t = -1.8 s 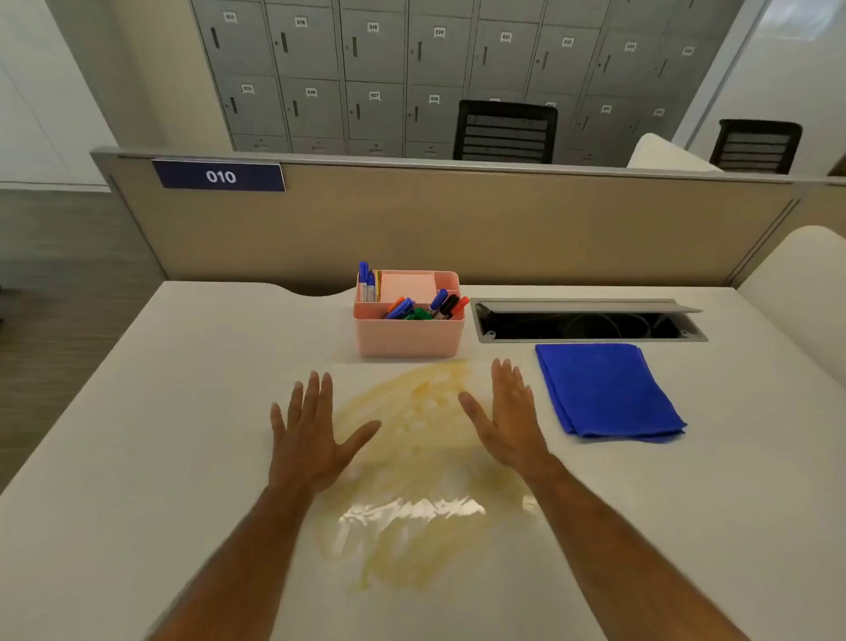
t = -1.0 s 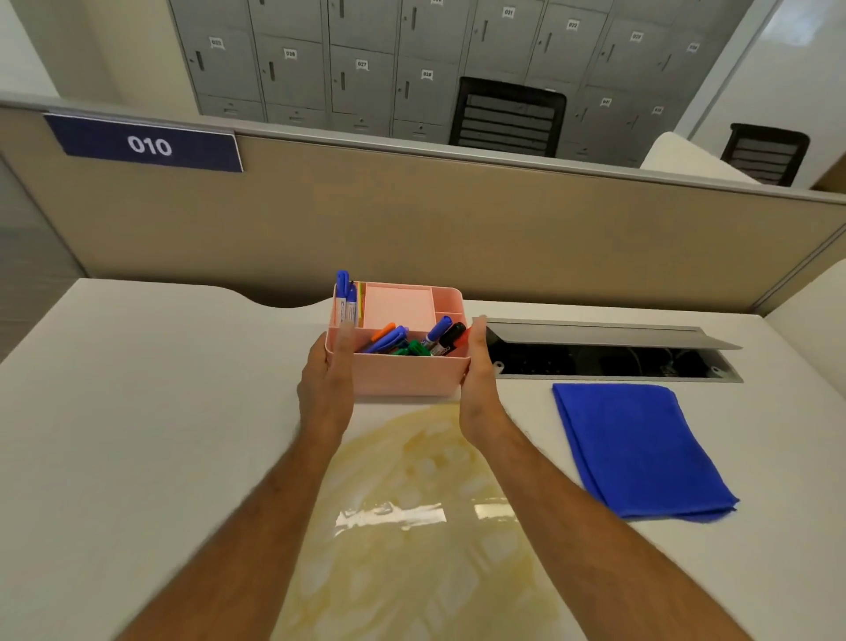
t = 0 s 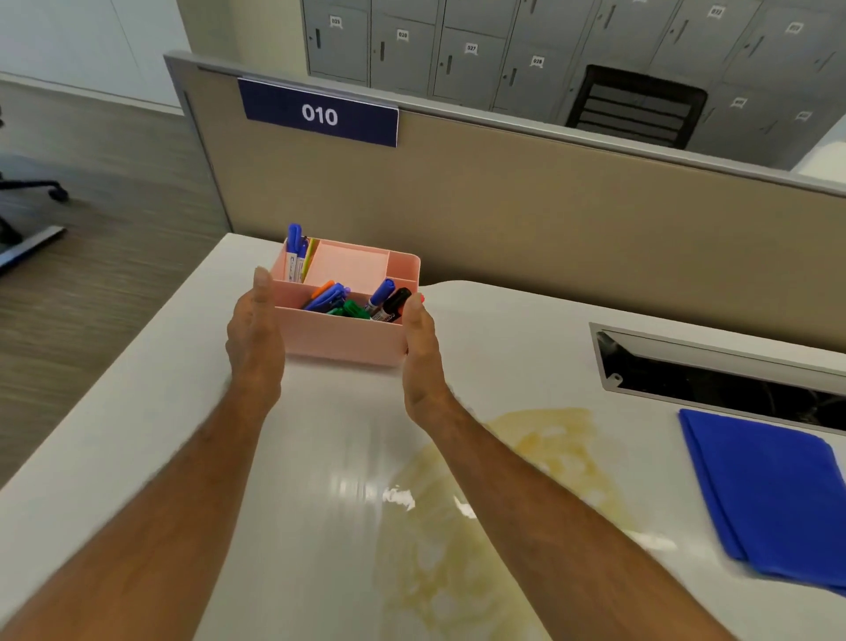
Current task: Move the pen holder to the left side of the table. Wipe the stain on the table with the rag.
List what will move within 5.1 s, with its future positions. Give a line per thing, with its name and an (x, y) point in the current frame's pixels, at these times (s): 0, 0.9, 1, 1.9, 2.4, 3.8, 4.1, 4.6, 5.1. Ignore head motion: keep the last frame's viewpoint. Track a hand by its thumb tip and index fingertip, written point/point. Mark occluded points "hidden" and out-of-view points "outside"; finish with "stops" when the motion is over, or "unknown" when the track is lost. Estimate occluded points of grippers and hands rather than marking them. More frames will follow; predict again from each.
blue rag: (773, 496) (773, 496) (773, 496) (716, 412) (618, 413) (619, 454) (636, 494) (668, 553) outside
left hand: (254, 268)/(270, 280) (370, 385)/(325, 359) (398, 423)/(357, 384) (413, 505)/(359, 425) (414, 505)/(358, 424) (397, 488)/(357, 426) stops
right hand: (406, 297)/(392, 296) (619, 396)/(645, 382) (668, 423)/(696, 411) (774, 380)/(754, 367) (662, 453)/(650, 446) (572, 454)/(565, 410) (585, 491)/(581, 440) (611, 542)/(609, 485) outside/(626, 565)

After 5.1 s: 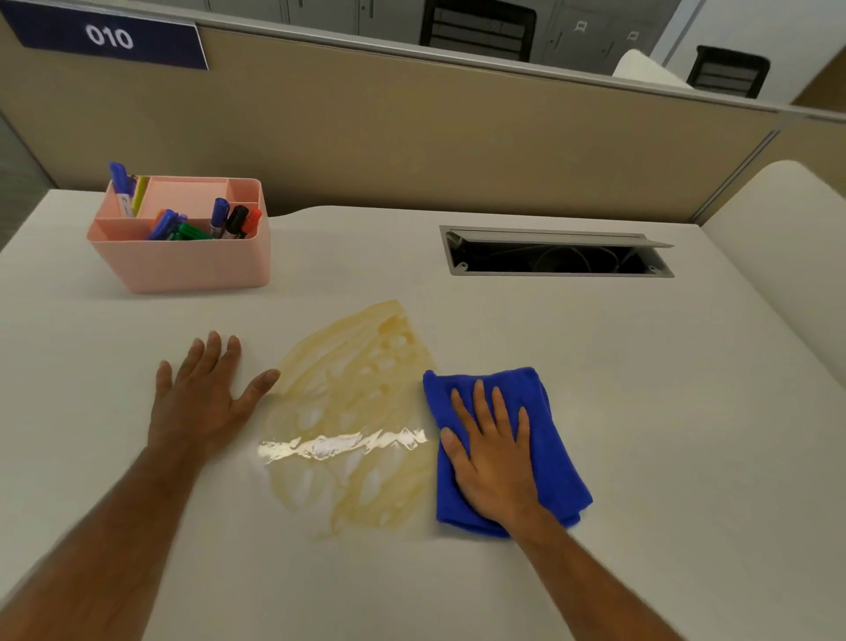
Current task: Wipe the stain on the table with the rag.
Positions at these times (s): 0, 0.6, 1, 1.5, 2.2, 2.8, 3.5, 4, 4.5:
blue rag: (504, 451) (469, 377) (451, 333) (425, 316) (436, 381) (449, 450) (413, 406) (403, 349) (381, 324)
right hand: (448, 429)/(462, 386) (416, 355)/(439, 323) (400, 314)/(416, 286) (381, 322)/(374, 293) (388, 396)/(380, 353) (388, 453)/(397, 398) (356, 389)/(387, 351) (348, 334)/(375, 304) (330, 331)/(333, 295)

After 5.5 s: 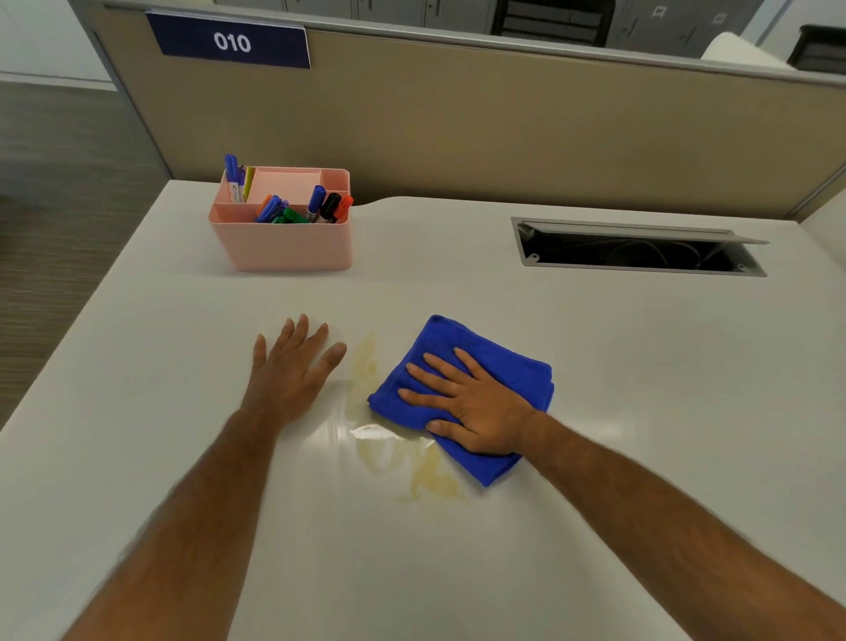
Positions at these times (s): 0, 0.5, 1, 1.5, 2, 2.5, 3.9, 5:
blue rag: (467, 397) (494, 454) (476, 473) (446, 408) (423, 346) (400, 348) (445, 537) (451, 487)
left hand: (336, 348)/(321, 324) (334, 369)/(320, 342) (313, 367)/(295, 338) (308, 363)/(285, 329) (309, 361)/(286, 329) (307, 361)/(285, 329) (325, 393)/(297, 349) (320, 389)/(298, 348)
right hand: (427, 421)/(402, 385) (441, 467)/(428, 417) (412, 452)/(435, 402) (390, 380)/(421, 345) (368, 335)/(385, 302) (357, 367)/(343, 333) (422, 505)/(447, 533) (362, 522)/(384, 408)

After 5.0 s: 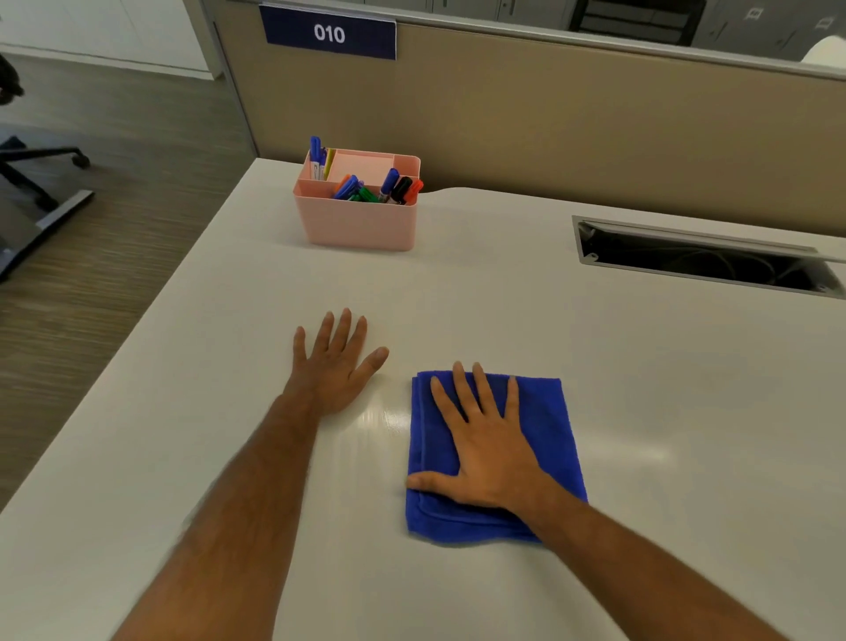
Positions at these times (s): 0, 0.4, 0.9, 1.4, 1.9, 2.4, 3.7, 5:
blue rag: (493, 457) (502, 478) (490, 473) (467, 446) (449, 405) (441, 356) (556, 299) (464, 301)
left hand: (380, 353)/(360, 316) (376, 348)/(360, 316) (354, 319)/(352, 308) (365, 307)/(357, 298) (378, 275)/(373, 268) (386, 267)/(383, 261) (388, 290)/(381, 262) (388, 290)/(381, 261)
right hand: (408, 475)/(436, 378) (472, 557)/(409, 462) (470, 555)/(394, 485) (433, 514)/(376, 439) (401, 454)/(365, 383) (382, 391)/(366, 328) (502, 282)/(514, 254) (408, 291)/(415, 261)

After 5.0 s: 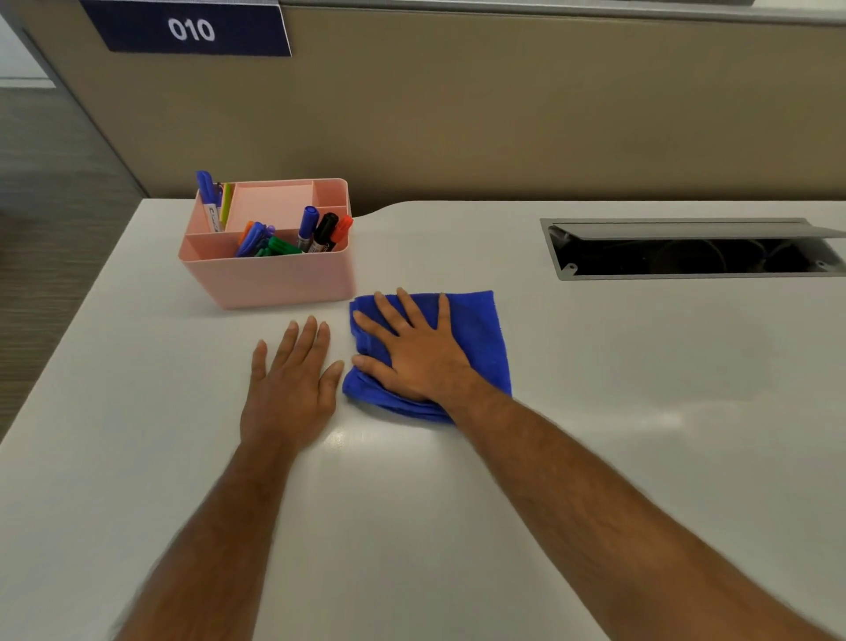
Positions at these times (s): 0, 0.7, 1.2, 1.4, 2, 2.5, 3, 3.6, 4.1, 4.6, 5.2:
blue rag: (430, 355) (558, 337) (566, 397) (462, 391) (462, 454) (649, 436) (661, 510) (412, 516) (534, 553) (713, 592) outside
left hand: (331, 361)/(317, 322) (330, 360)/(317, 321) (332, 359)/(318, 321) (331, 359)/(318, 323) (326, 364)/(314, 332) (310, 420)/(299, 378) (304, 437)/(293, 393) (297, 437)/(288, 393) (300, 443)/(290, 399) (311, 455)/(289, 411) (311, 457)/(289, 412)
right hand: (357, 358)/(361, 312) (501, 314)/(509, 279) (495, 361)/(511, 318) (389, 375)/(403, 327) (384, 461)/(385, 397) (588, 414)/(588, 359) (588, 473)/(604, 411) (327, 542)/(335, 461) (461, 563)/(458, 482) (636, 560)/(642, 485) (448, 638)/(448, 549)

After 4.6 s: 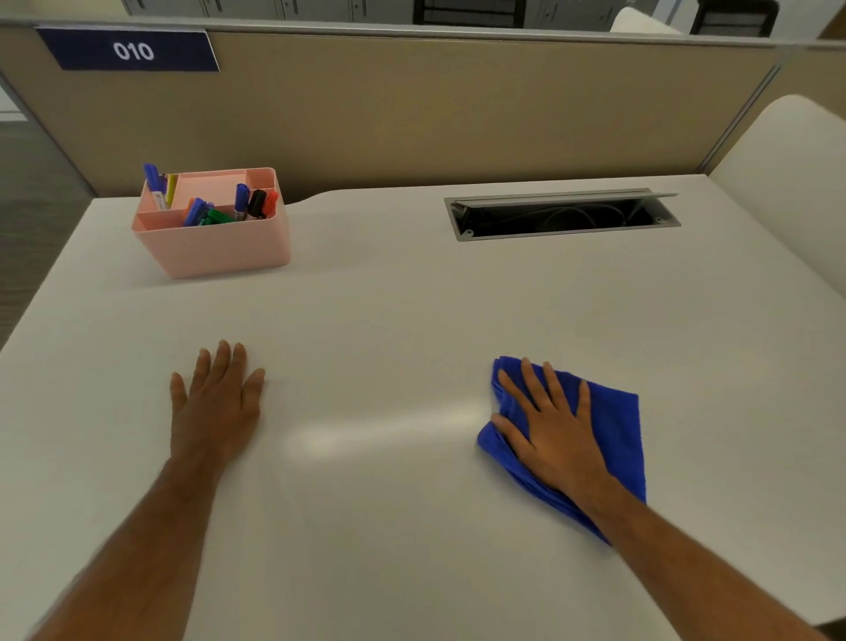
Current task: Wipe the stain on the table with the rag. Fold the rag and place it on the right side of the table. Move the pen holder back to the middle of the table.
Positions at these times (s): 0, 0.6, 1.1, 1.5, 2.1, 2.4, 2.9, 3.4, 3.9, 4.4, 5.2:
pink pen holder with markers: (214, 223) (214, 223) (214, 223) (214, 223) (214, 223) (214, 223) (214, 223) (214, 223) (214, 223) (225, 232) (312, 211)
blue rag: (567, 443) (440, 493) (374, 443) (446, 366) (545, 291) (560, 272) (556, 278) (569, 274) stops
left hand: (252, 374)/(234, 348) (252, 375)/(233, 348) (276, 356)/(277, 339) (401, 317)/(399, 348) (498, 250)/(500, 246) (518, 267)/(509, 242) (531, 273)/(505, 246) (437, 219)/(407, 202) (207, 191)/(157, 187) (120, 200)/(154, 204) (237, 161)/(253, 187)
right hand: (500, 415)/(508, 369) (361, 478)/(364, 427) (381, 435)/(370, 434) unknown

